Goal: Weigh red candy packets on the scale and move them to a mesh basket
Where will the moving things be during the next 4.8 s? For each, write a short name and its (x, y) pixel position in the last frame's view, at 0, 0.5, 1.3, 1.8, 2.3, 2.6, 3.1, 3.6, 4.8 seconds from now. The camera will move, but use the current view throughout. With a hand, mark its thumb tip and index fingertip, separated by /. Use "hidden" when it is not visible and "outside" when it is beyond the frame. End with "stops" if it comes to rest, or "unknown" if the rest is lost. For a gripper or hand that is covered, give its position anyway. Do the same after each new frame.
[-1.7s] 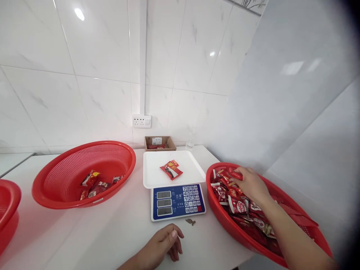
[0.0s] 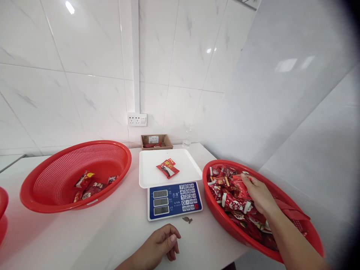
red candy packet with black lettering: (241, 185) (187, 237) (174, 247) (176, 247) (174, 248) (174, 248) (175, 242) (175, 236) (173, 240)
left hand: (177, 232)/(179, 240) (174, 235)/(175, 238) (171, 229)/(168, 244) (173, 232)/(168, 247) (173, 240)/(170, 242) (178, 246)/(169, 245) (170, 225)/(168, 238) (172, 227)/(171, 240) (170, 230)/(171, 251)
right hand: (241, 174)/(236, 175) (188, 213)/(183, 211) (171, 224)/(171, 246) (169, 231)/(169, 251) (164, 235)/(171, 253) (164, 236)/(172, 254) (171, 229)/(170, 252) (171, 232)/(168, 227) unknown

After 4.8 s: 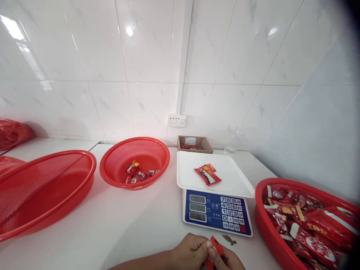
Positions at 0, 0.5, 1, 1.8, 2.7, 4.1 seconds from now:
red candy packet with black lettering: (213, 252) (216, 250) (209, 241) (211, 247) (215, 261) (206, 252)
left hand: (211, 241)/(209, 263) (200, 227)/(215, 234) (214, 249)/(224, 237) (220, 256)/(223, 245) (211, 231)/(210, 238) (211, 234)/(202, 248)

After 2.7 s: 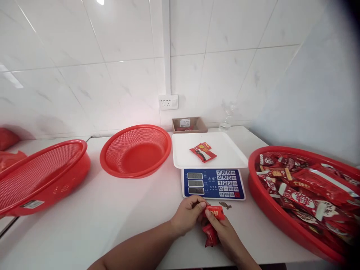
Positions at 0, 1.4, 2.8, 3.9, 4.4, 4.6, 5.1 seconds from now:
red candy packet with black lettering: (213, 224) (204, 218) (236, 154) (226, 148) (220, 148) (220, 149) (220, 153)
left hand: (208, 201)/(208, 207) (208, 204)/(201, 216) (210, 208)/(211, 225) (229, 148)/(228, 153) (215, 152)/(219, 139) (215, 146)/(212, 141) (208, 162)/(209, 157)
right hand: (206, 208)/(205, 223) (204, 213)/(203, 227) (226, 140)/(227, 145) (230, 140)/(225, 134) (224, 147)/(221, 141) (223, 149)/(219, 143) (222, 147)/(222, 142)

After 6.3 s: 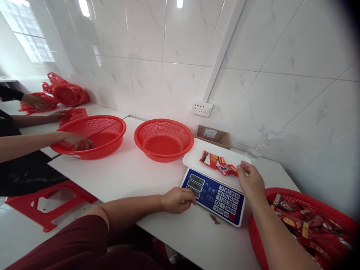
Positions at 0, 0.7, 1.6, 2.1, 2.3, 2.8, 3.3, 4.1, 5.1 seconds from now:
red and gold candy packet: hidden hidden hidden hidden hidden (288, 219) (312, 208) (281, 179) (269, 179)
left hand: (189, 200)/(195, 206) (189, 219)/(194, 217) (189, 224)/(194, 223) stops
right hand: (238, 166)/(239, 162) (277, 210)/(272, 203) (291, 240)/(283, 225) (327, 234)/(321, 234) (321, 243)/(308, 241) (290, 224)/(285, 208) (291, 204)/(304, 205) (275, 175)/(273, 175) (263, 178)/(265, 178)

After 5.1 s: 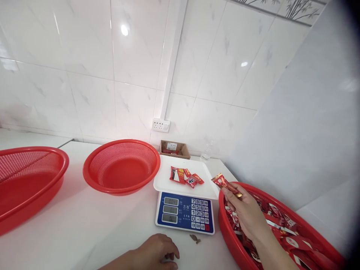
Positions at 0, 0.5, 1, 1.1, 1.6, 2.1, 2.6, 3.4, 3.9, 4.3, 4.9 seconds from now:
red, white and yellow candy packet: (177, 175) (177, 175) (177, 175) (177, 175) (177, 175) (177, 175) (177, 175) (177, 175) (181, 182) (174, 171) (135, 175)
red and gold candy packet: (225, 185) (222, 186) (214, 187) (208, 188) (200, 188) hidden hidden (197, 187) stops
left hand: outside/(180, 263) outside/(180, 263) (175, 269)/(181, 262) outside/(181, 263) outside/(180, 263) outside/(180, 262) (176, 269)/(179, 262) (177, 258)/(181, 252) (186, 191)/(186, 172) (171, 173)/(176, 166) (198, 194)/(198, 178)
right hand: (223, 187)/(223, 185) (220, 187)/(222, 190) (215, 190)/(214, 185) (209, 189)/(208, 183) (200, 182)/(200, 175) (185, 182)/(187, 170) (173, 182)/(174, 170) (213, 174)/(216, 172) stops

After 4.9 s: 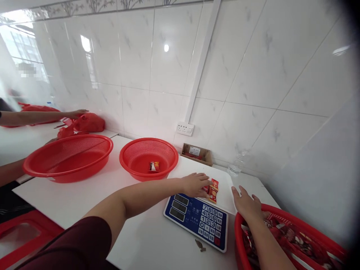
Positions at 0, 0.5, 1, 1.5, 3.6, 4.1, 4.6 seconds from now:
red candy packet with black lettering: (207, 188) (169, 171) (139, 157) stops
red and gold candy packet: (212, 194) (212, 194) (212, 194) (215, 200) (132, 157) stops
left hand: (210, 199)/(214, 184) (181, 169)/(184, 170) (198, 182)/(198, 169) (226, 196)/(220, 188) (173, 208)/(179, 200) (180, 235)/(185, 238) (180, 236)/(182, 242)

